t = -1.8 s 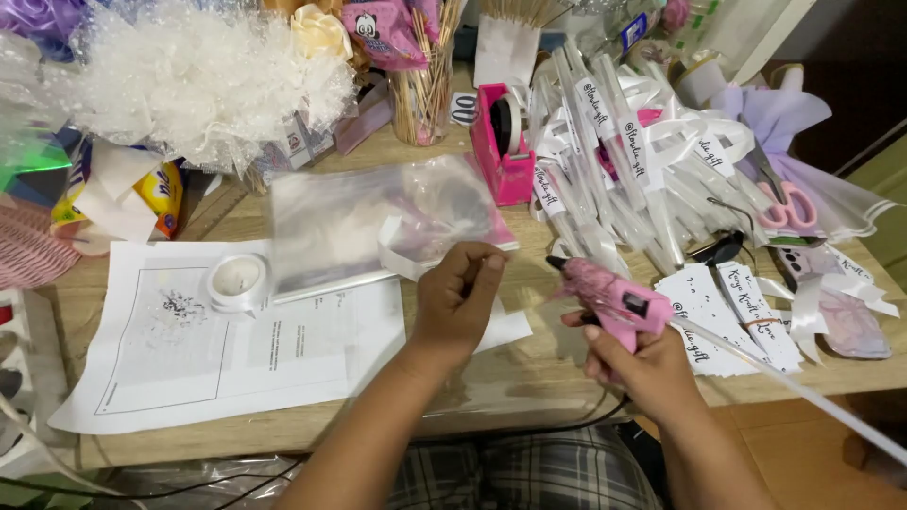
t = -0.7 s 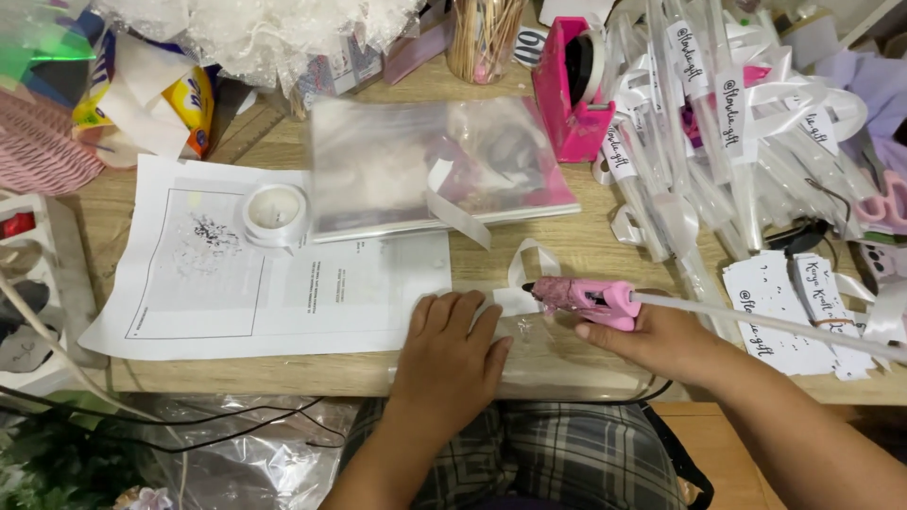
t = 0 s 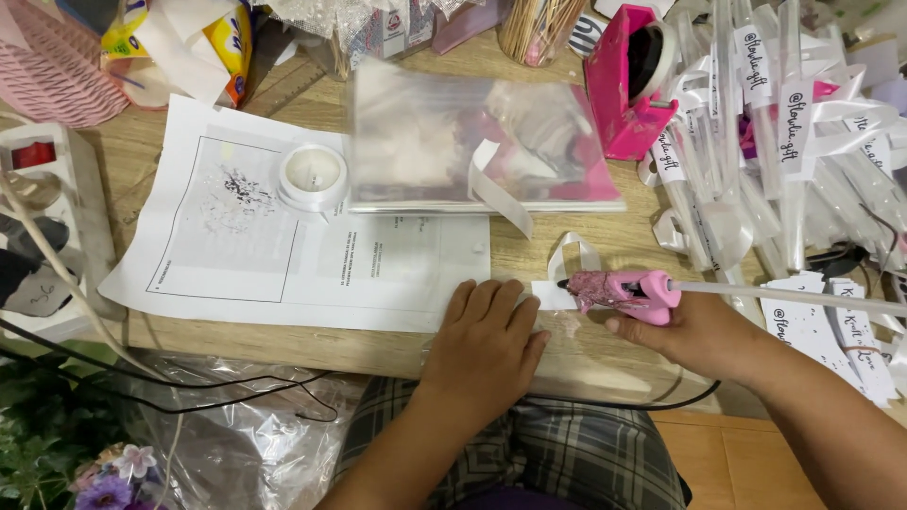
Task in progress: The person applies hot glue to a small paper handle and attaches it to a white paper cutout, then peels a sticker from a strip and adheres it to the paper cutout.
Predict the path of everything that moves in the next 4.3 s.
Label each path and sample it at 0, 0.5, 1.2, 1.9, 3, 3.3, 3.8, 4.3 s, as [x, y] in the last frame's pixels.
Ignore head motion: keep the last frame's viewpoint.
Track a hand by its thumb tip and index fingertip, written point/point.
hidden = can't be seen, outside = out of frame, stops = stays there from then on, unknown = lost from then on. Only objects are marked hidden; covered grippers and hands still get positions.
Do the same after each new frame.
pink hot glue gun: [626, 293] [635, 303] [637, 287] [684, 288] [677, 309] [681, 320] [674, 297] [672, 301]
right hand: [611, 322]/[610, 303] [618, 338]/[615, 311] [620, 324]/[616, 296] [658, 326]/[670, 347] [648, 345]/[644, 320] [656, 355]/[645, 327] [649, 333]/[639, 301] [643, 335]/[621, 287]

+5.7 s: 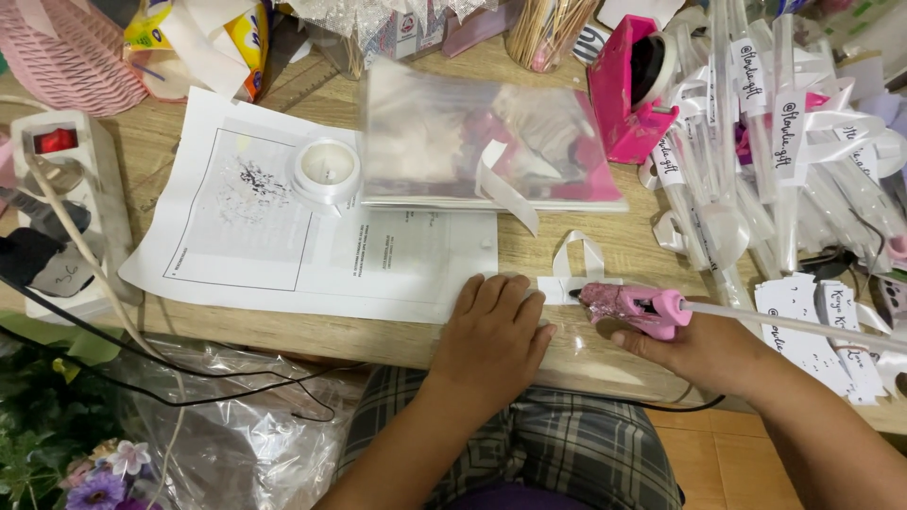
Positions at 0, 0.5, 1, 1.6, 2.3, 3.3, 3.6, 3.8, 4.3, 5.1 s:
pink hot glue gun: [638, 306] [677, 288] [669, 305] [666, 315] [691, 280] [696, 273] [694, 270] [703, 261] [230, 192] [239, 231]
left hand: [550, 327]/[536, 301] [547, 323]/[535, 299] [548, 324]/[536, 297] [548, 326]/[534, 299] [546, 324]/[535, 296] [664, 351]/[644, 330] [672, 344]/[659, 329] [664, 335]/[648, 340] [257, 287]/[265, 283] [212, 271]/[180, 278]
right hand: [616, 337]/[615, 323] [644, 318]/[645, 317] [645, 336]/[643, 335] [643, 344]/[630, 322] [655, 308]/[664, 324] [695, 290]/[648, 264] [696, 287]/[637, 274] [717, 306]/[664, 276] [705, 288]/[650, 254] [785, 302]/[690, 263]

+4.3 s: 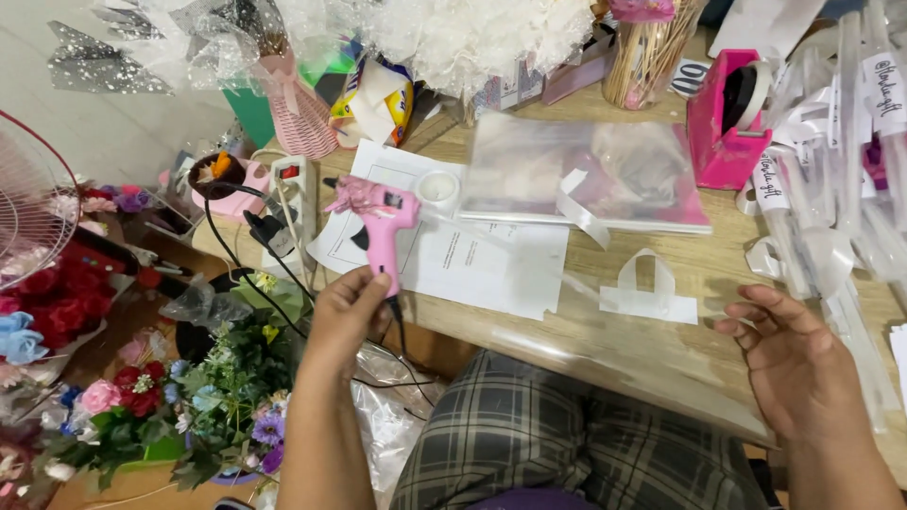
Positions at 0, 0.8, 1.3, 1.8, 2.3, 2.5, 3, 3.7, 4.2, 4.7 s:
pink hot glue gun: [380, 215] [381, 243] [389, 245] stops
left hand: [388, 283]/[395, 283] [363, 270]/[345, 272] [754, 370]/[757, 352] [774, 337]/[780, 345] [781, 337]/[794, 336] [763, 338]/[772, 347] [754, 359]/[774, 353] [763, 368]/[768, 360] [764, 373]/[762, 370] [771, 382]/[763, 379]
right hand: [820, 337]/[759, 296] outside/[795, 305] outside/[823, 312] outside/[808, 319] outside/[806, 319] outside/[806, 318] outside/[810, 322] outside/[810, 318] outside/[818, 322] outside/[822, 322]

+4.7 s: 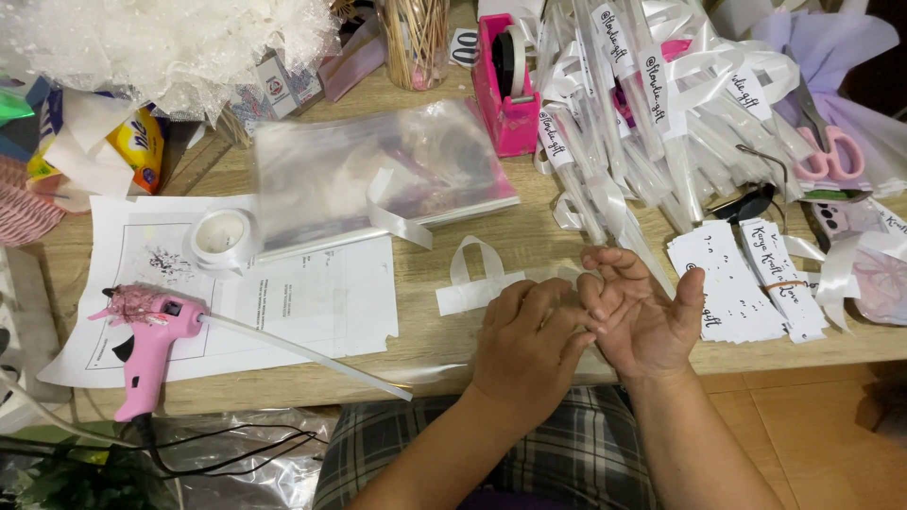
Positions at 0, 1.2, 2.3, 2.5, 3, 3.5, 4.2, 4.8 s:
short white ribbon strip: [388, 220] [388, 220] [409, 232] hidden hidden hidden [505, 291] [501, 277]
left hand: [583, 323]/[578, 321] [611, 338]/[587, 319] [375, 249]/[396, 221] [381, 247]/[398, 221] [503, 318]/[515, 315] [487, 301]/[506, 309] [445, 302]/[452, 309] [491, 265]/[481, 263]
right hand: [701, 272]/[603, 257] [703, 275]/[605, 259] [703, 279]/[602, 258] [700, 285]/[601, 260] [563, 301]/[557, 286] [533, 300]/[528, 286] [561, 284]/[552, 282] [526, 283]/[526, 277]

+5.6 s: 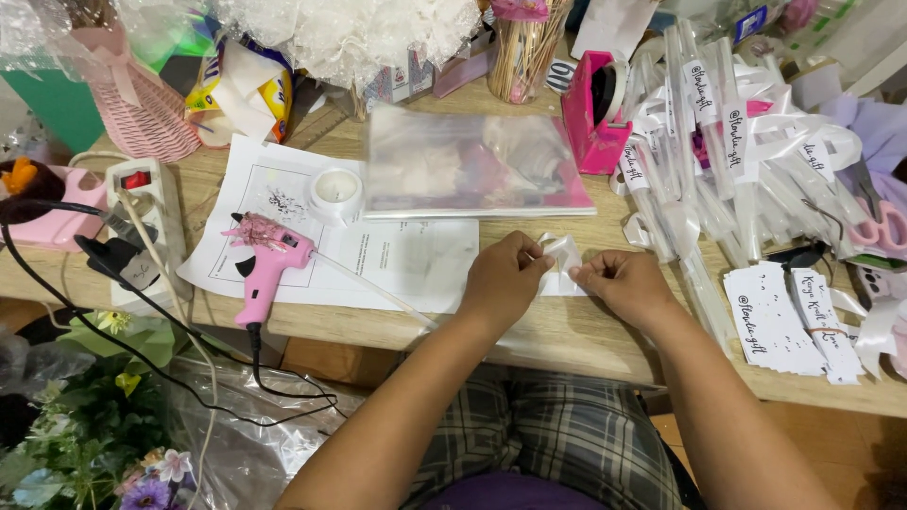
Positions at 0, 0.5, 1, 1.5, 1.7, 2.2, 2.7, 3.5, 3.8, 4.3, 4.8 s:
short white ribbon strip: [561, 275] [562, 279] [561, 282] [551, 279] [547, 282] [548, 281] [548, 290] [565, 287] stops
left hand: [545, 262]/[541, 259] [544, 262]/[542, 260] [547, 261]/[543, 260] [550, 259]/[543, 257] [550, 258]/[541, 255] [543, 263]/[534, 238] [566, 304]/[546, 285] [602, 345]/[557, 275] [605, 340]/[567, 275] [616, 341]/[568, 284] [601, 343]/[560, 287]
right hand: [580, 276]/[583, 279] [585, 283]/[580, 272] [584, 305]/[567, 290] [561, 290]/[561, 279] [553, 280]/[554, 277] [553, 272]/[559, 281] [563, 278]/[566, 282] [591, 304]/[589, 283] [589, 308]/[594, 284] [598, 309]/[605, 284] [599, 309]/[605, 283]

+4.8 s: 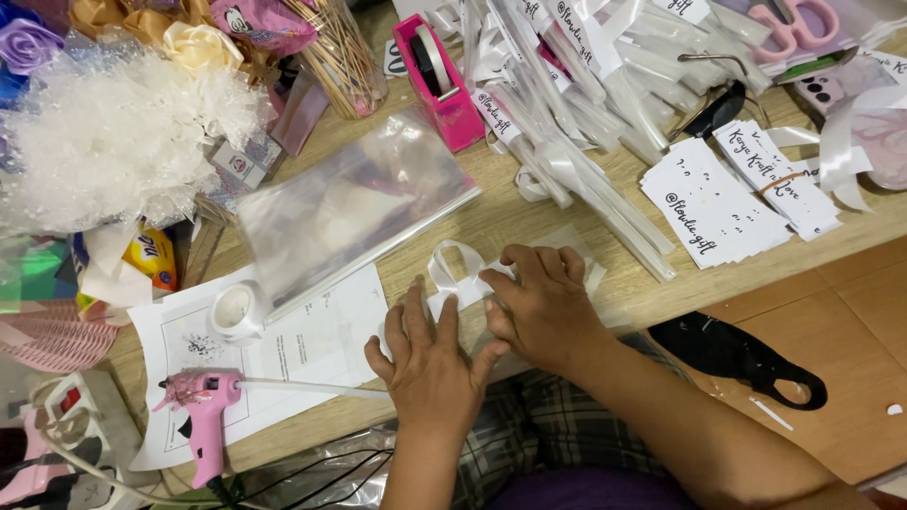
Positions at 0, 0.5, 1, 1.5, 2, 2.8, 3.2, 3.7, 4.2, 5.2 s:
left hand: [504, 341]/[453, 299] [499, 345]/[452, 305] [502, 337]/[455, 304] [493, 332]/[444, 288] [498, 331]/[454, 297] [502, 335]/[451, 296] [502, 336]/[440, 282] [505, 355]/[446, 284] [493, 345]/[446, 297] [496, 345]/[458, 312]
right hand: [491, 306]/[486, 277] [490, 307]/[487, 280] [490, 307]/[486, 281] [491, 308]/[492, 285] [487, 309]/[489, 283] [485, 305]/[487, 285] [490, 304]/[480, 274] [503, 317]/[472, 279] [502, 315]/[482, 285] [504, 313]/[494, 294]

